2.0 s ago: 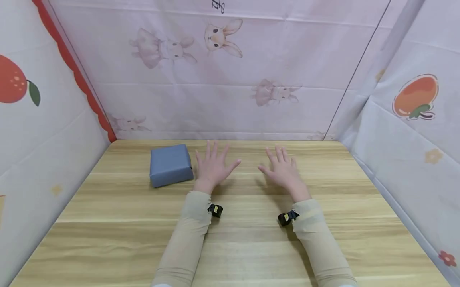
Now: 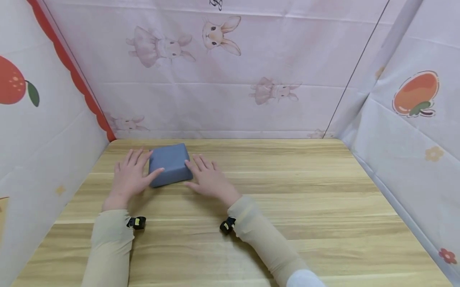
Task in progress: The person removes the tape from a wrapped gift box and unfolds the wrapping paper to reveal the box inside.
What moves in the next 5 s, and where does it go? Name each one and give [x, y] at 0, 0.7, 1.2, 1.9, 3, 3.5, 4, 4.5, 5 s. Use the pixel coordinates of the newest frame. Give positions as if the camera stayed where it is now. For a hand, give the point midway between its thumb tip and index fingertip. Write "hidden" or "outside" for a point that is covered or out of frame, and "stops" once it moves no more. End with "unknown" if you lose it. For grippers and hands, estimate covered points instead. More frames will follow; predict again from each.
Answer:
blue paper-wrapped gift box: [170, 164] [170, 165] [174, 164] [186, 165] [207, 168] [220, 169] [234, 170] [245, 171] [246, 172]

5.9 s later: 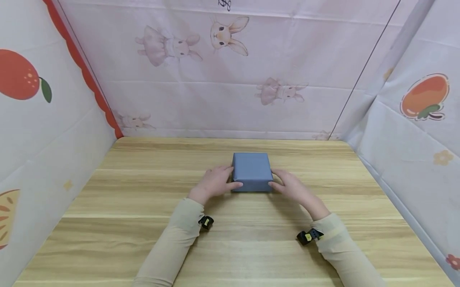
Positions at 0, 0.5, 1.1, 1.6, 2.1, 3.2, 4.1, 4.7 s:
left hand: [235, 175] [236, 173] [232, 168] [235, 159] [238, 159] [241, 164] [238, 167] [239, 174]
right hand: [267, 175] [267, 171] [263, 172] [268, 165] [273, 161] [273, 163] [265, 171] [264, 174]

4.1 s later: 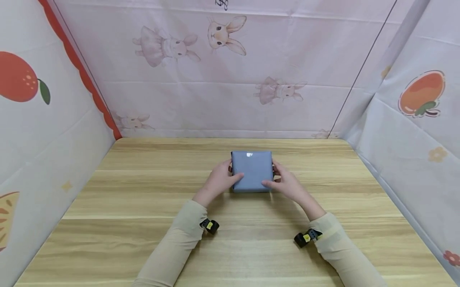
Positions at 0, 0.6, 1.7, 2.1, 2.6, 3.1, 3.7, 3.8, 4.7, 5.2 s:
left hand: [237, 166] [238, 172] [236, 175] [234, 167] [233, 169] stops
right hand: [264, 169] [262, 172] [262, 174] [267, 166] [264, 162] [250, 160] [246, 157] stops

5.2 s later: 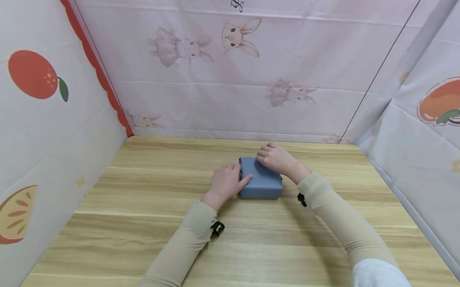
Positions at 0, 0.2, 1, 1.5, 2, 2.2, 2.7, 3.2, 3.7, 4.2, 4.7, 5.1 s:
right hand: [257, 158] [256, 158] [253, 153] [256, 151] [253, 154] [252, 153] [254, 153] [255, 154] [253, 154] [258, 148] [265, 155] [272, 163]

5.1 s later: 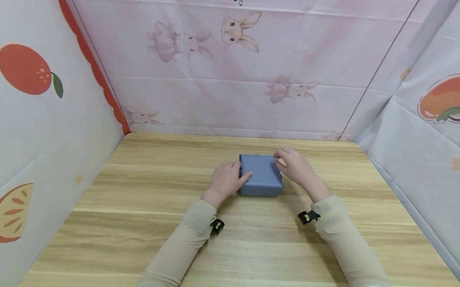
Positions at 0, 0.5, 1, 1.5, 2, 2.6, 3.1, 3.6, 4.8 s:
right hand: [272, 160] [275, 169] [275, 169] [277, 169] [282, 169] [284, 168] [286, 167] [288, 164] [275, 170]

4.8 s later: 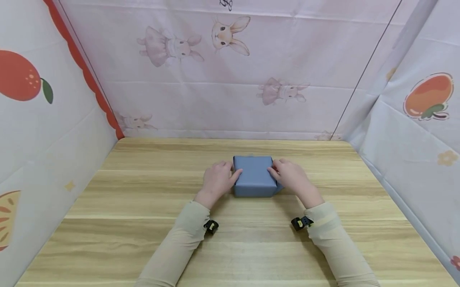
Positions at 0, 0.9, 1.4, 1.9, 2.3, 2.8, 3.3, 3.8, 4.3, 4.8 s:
left hand: [233, 171] [234, 171] [232, 170] [227, 169] [220, 169] [217, 169] [217, 168] [232, 162] [235, 160] [235, 158]
right hand: [268, 170] [268, 171] [268, 171] [268, 171] [268, 171] [268, 171] [268, 171] [268, 170] [266, 166] [265, 157]

